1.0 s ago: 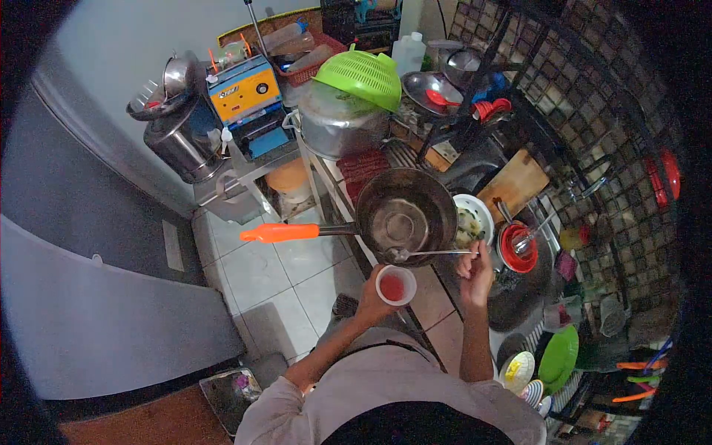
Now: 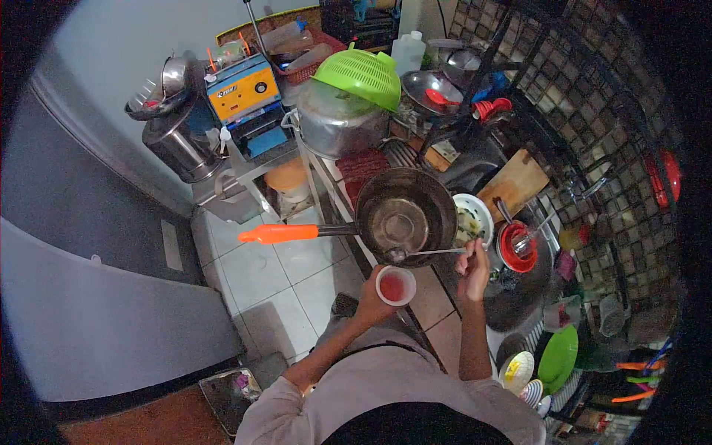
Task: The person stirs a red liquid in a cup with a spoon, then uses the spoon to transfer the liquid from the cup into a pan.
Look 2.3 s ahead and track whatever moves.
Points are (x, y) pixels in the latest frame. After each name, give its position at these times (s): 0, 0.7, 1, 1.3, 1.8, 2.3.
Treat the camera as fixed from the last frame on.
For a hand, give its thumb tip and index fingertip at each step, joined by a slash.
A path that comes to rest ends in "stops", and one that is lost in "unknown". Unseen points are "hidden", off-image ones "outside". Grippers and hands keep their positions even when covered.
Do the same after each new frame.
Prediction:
long metal spoon: (429, 253) (442, 250) (428, 253) (434, 254) (445, 260) (428, 253)
right hand: (483, 240)/(470, 250) (499, 241)/(484, 250) (478, 239)/(464, 252) (488, 239)/(478, 252) (508, 247)/(491, 257) (479, 241)/(467, 253)

